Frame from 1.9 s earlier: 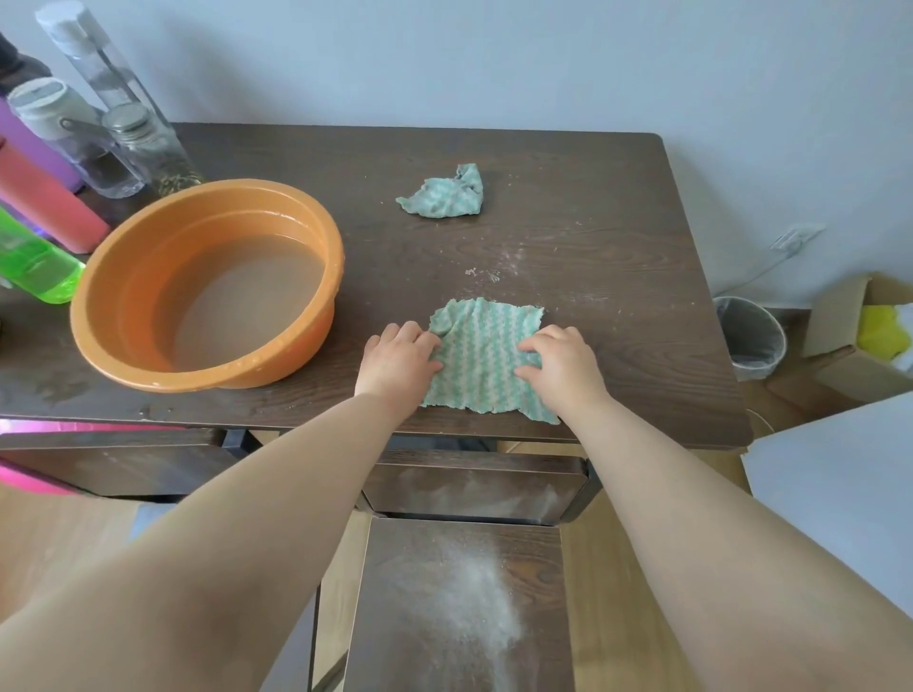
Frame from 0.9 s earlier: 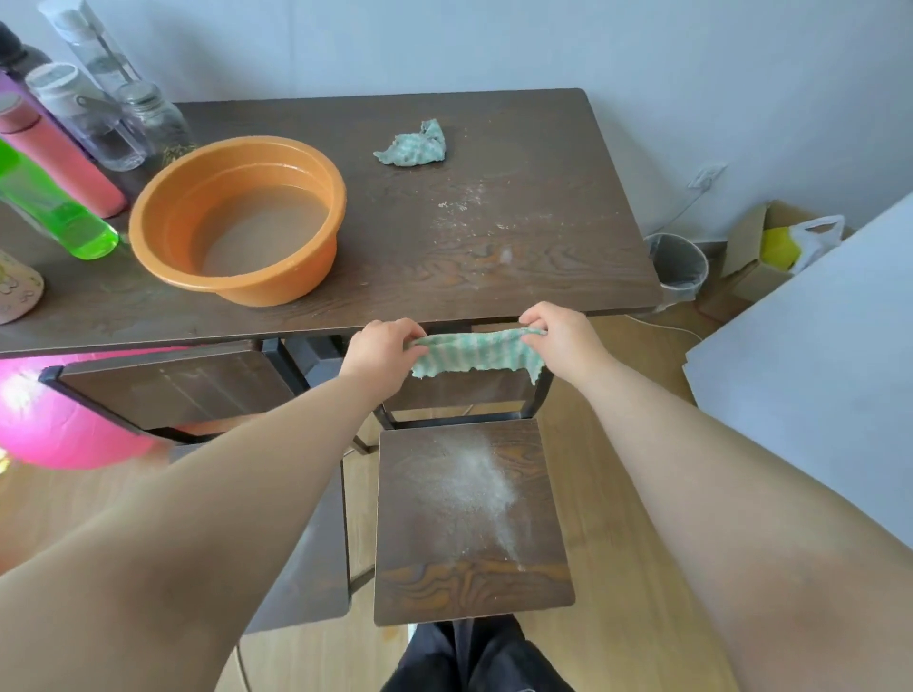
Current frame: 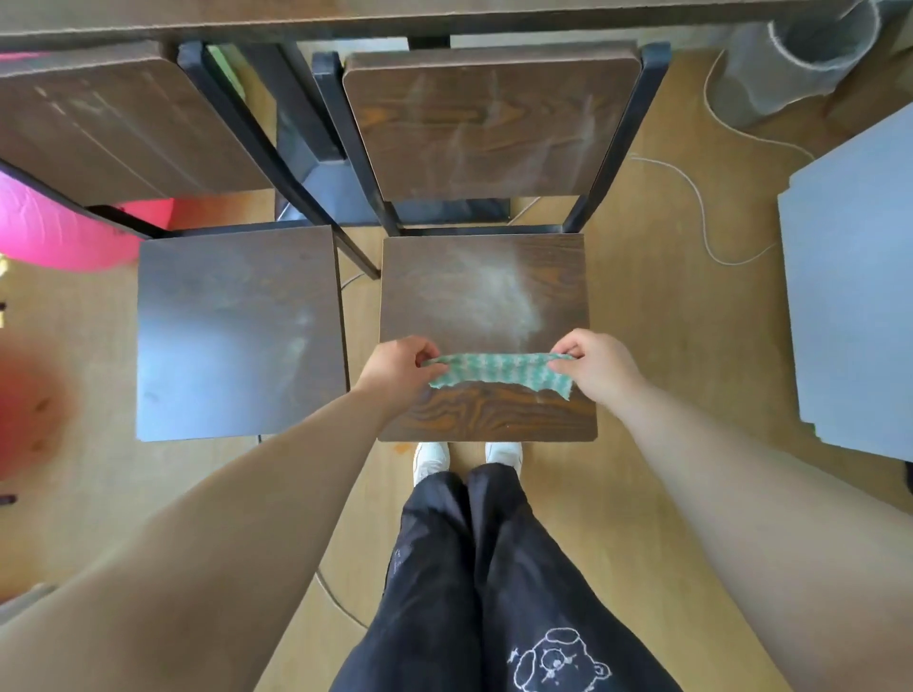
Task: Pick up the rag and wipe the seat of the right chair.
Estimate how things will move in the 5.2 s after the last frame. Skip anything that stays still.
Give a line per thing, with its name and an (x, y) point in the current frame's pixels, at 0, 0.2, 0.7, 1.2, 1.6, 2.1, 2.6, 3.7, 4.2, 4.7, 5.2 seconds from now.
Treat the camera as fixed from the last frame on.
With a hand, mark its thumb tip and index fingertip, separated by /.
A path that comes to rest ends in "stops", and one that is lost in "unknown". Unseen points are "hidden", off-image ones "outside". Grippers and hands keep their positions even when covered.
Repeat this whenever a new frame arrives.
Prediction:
green and white striped rag: (499, 370) (499, 372) (502, 337) (499, 336) (476, 335) (458, 334) (441, 301) (388, 313) (390, 410) (397, 422) (434, 239)
left hand: (444, 363)/(434, 362) (447, 369)/(440, 369) (456, 317)/(449, 317) (439, 329)/(434, 295) (423, 336)/(416, 298) (410, 335)/(400, 298) (385, 320)/(373, 285) (357, 337)/(341, 306) (358, 401)/(344, 372) (359, 387)/(346, 358) (375, 291)/(359, 262)
right hand: (550, 362)/(553, 357) (541, 365)/(546, 361) (541, 317)/(543, 313) (542, 329)/(547, 325) (494, 331)/(495, 326) (456, 333)/(463, 315) (450, 299)/(443, 283) (390, 311)/(386, 299) (394, 413)/(389, 400) (404, 416)/(394, 406) (439, 232)/(436, 223)

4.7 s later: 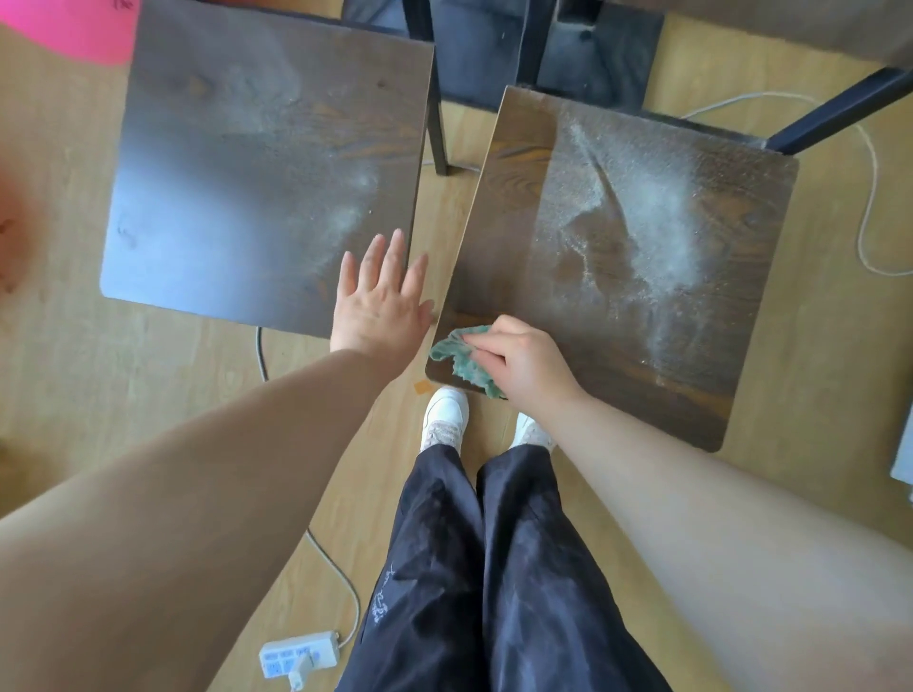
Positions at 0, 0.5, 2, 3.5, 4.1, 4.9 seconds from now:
green and white striped rag: (466, 357) (587, 101) (485, 273) (649, 126) (565, 162) (491, 351)
left hand: (426, 294)/(415, 248) (486, 154)/(472, 103) (430, 261)/(416, 217) (536, 179)/(524, 135) (493, 215)/(479, 173) (444, 360)/(433, 316)
right hand: (480, 351)/(467, 334) (603, 89)/(598, 75) (484, 278)/(478, 266) (656, 111)/(669, 98) (571, 163)/(567, 143) (499, 363)/(491, 349)

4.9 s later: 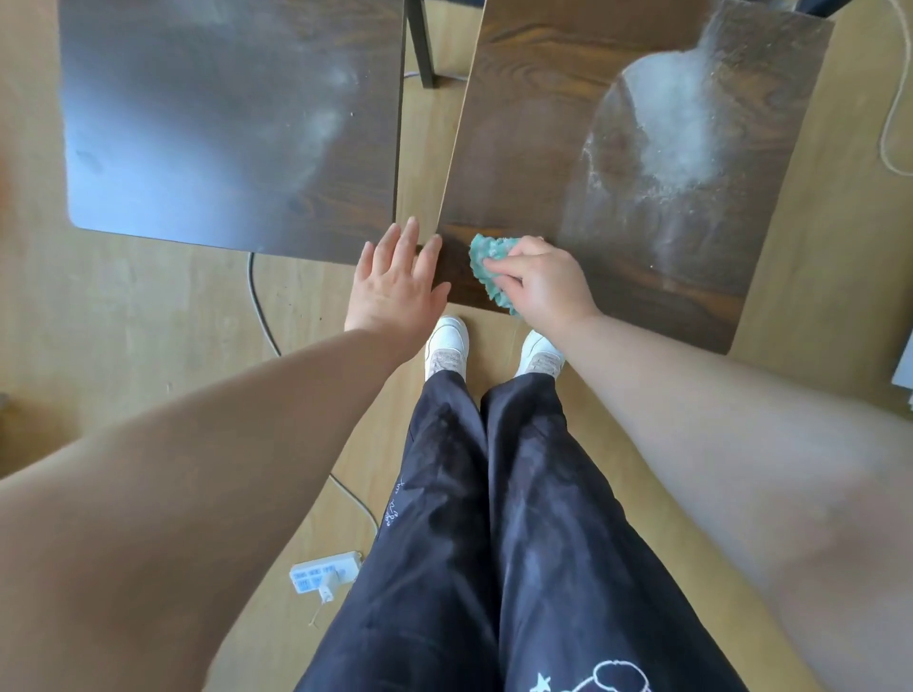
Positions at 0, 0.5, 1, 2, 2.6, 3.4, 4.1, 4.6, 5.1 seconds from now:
green and white striped rag: (491, 268) (491, 336) (657, 132) (666, 64) (563, 206) (548, 326) (810, 38) (779, 56) (664, 163)
left hand: (441, 279)/(427, 233) (441, 290)/(430, 243) (550, 158)/(547, 95) (572, 111)/(565, 54) (512, 213)/(506, 161) (532, 245)/(528, 193) (727, 24)/outside (693, 83)/(692, 27) (609, 168)/(608, 113)
right hand: (499, 279)/(490, 266) (495, 346)/(484, 334) (679, 124)/(676, 102) (680, 57)/(679, 32) (567, 212)/(554, 192) (555, 331)/(537, 316) (846, 26)/(844, 2) (790, 47)/(794, 26) (671, 169)/(671, 144)

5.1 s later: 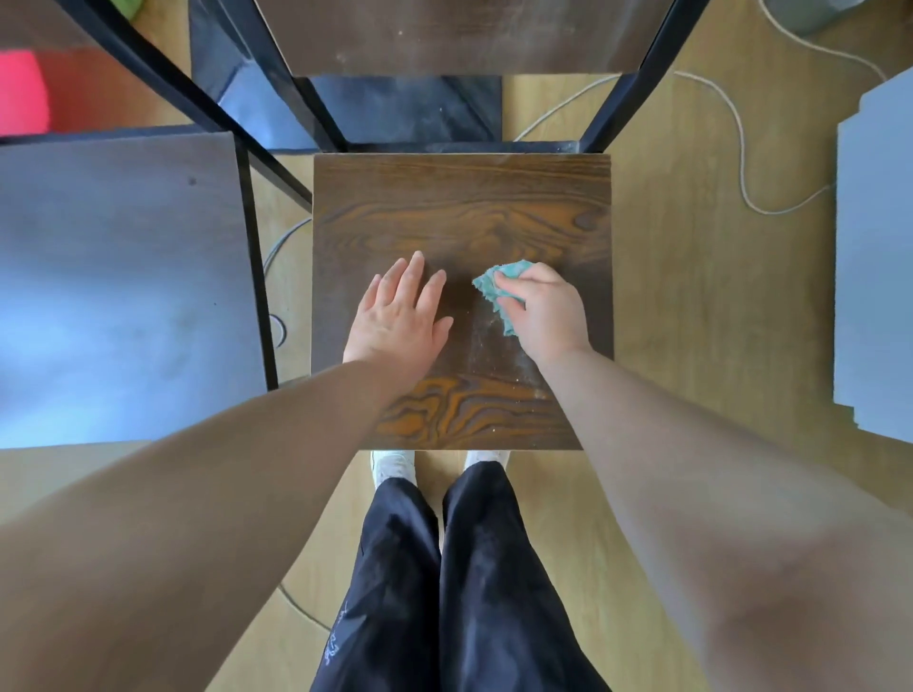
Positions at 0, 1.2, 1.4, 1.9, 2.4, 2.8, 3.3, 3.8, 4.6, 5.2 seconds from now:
green and white striped rag: (501, 291) (488, 396) (548, 296) (583, 172) (581, 242) (562, 312) (493, 396) (457, 427) (574, 237) (559, 385)
left hand: (443, 314)/(434, 266) (417, 383)/(402, 337) (447, 342)/(433, 295) (493, 265)/(478, 220) (479, 318)/(465, 272) (449, 382)/(437, 333) (402, 441)/(393, 391) (409, 449)/(404, 397) (509, 314)/(502, 263) (497, 380)/(494, 331)
right hand: (507, 297)/(503, 274) (498, 399)/(494, 372) (558, 299)/(556, 273) (596, 173)/(588, 151) (590, 246)/(585, 232) (569, 317)/(563, 302) (501, 402)/(497, 376) (469, 431)/(457, 408) (585, 241)/(583, 232) (575, 393)/(557, 377)

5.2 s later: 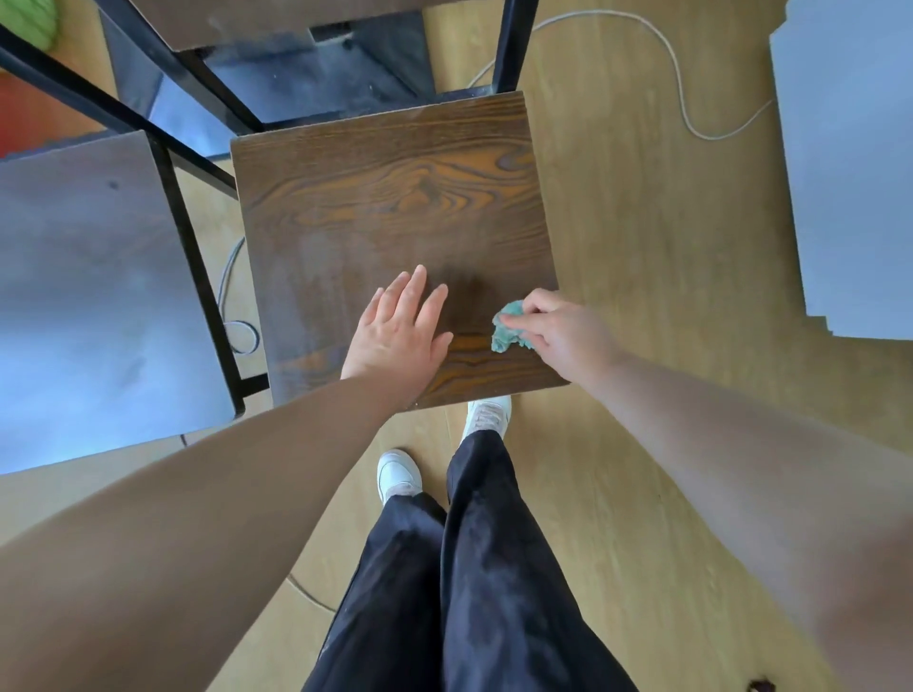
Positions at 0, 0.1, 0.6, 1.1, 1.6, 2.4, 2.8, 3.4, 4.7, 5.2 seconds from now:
green and white striped rag: (509, 327) (511, 347) (562, 362) (519, 362) (430, 379) (292, 411) (278, 382) (464, 157) (415, 112) (308, 142)
left hand: (442, 329)/(434, 282) (441, 345)/(433, 297) (436, 391)/(430, 343) (392, 396)/(380, 349) (330, 415)/(316, 371) (233, 464)/(209, 424) (209, 453)/(182, 412) (325, 243)/(302, 196) (263, 215)/(238, 182) (226, 250)/(199, 217)
right hand: (525, 332)/(506, 319) (529, 354)/(508, 337) (579, 365)/(576, 336) (516, 365)/(532, 345) (439, 394)/(434, 370) (301, 427)/(294, 406) (280, 375)/(282, 357) (471, 138)/(477, 126) (420, 116)/(429, 98) (312, 145)/(314, 120)

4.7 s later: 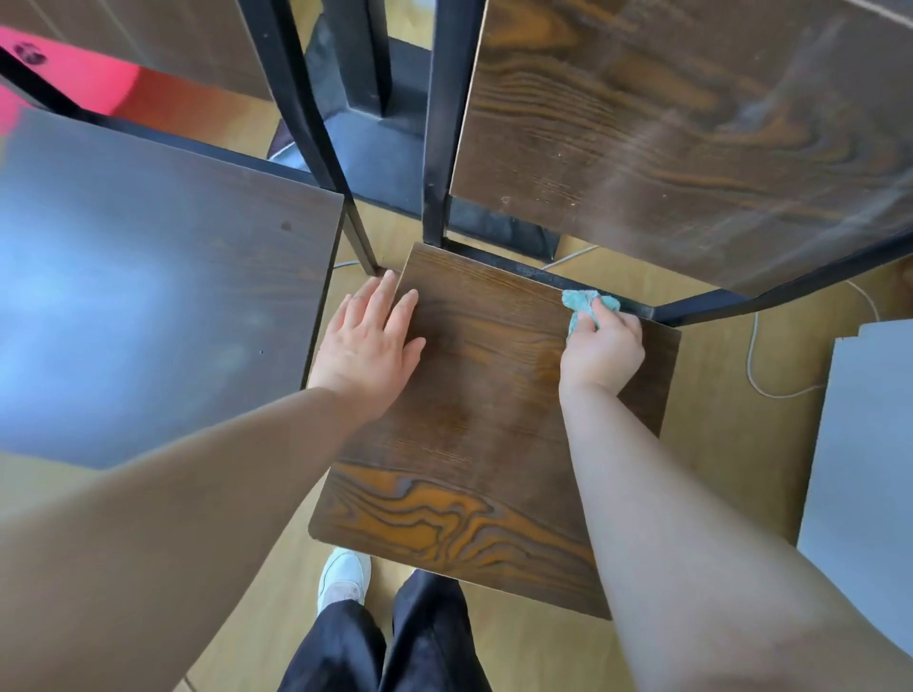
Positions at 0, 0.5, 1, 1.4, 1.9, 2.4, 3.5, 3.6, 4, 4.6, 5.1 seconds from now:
green and white striped rag: (586, 305) (482, 281) (425, 285) (396, 379) (455, 403) (572, 336) (560, 331) (539, 344) (443, 410) (458, 455) (618, 445)
left hand: (417, 333)/(405, 288) (367, 350)/(355, 302) (348, 392)/(335, 341) (327, 445)/(316, 392) (324, 471)/(318, 413) (417, 390)/(410, 337) (405, 400)/(396, 349) (394, 410)/(385, 358) (339, 472)/(332, 420) (370, 499)/(366, 440) (489, 460)/(486, 403)
right hand: (592, 314)/(603, 300) (487, 288)/(497, 267) (425, 297)/(439, 269) (400, 397)/(403, 372) (456, 398)/(467, 377) (577, 328)/(588, 310) (555, 345)/(566, 315) (536, 359)/(545, 332) (452, 435)/(441, 415) (475, 477)/(463, 453) (621, 467)/(623, 439)

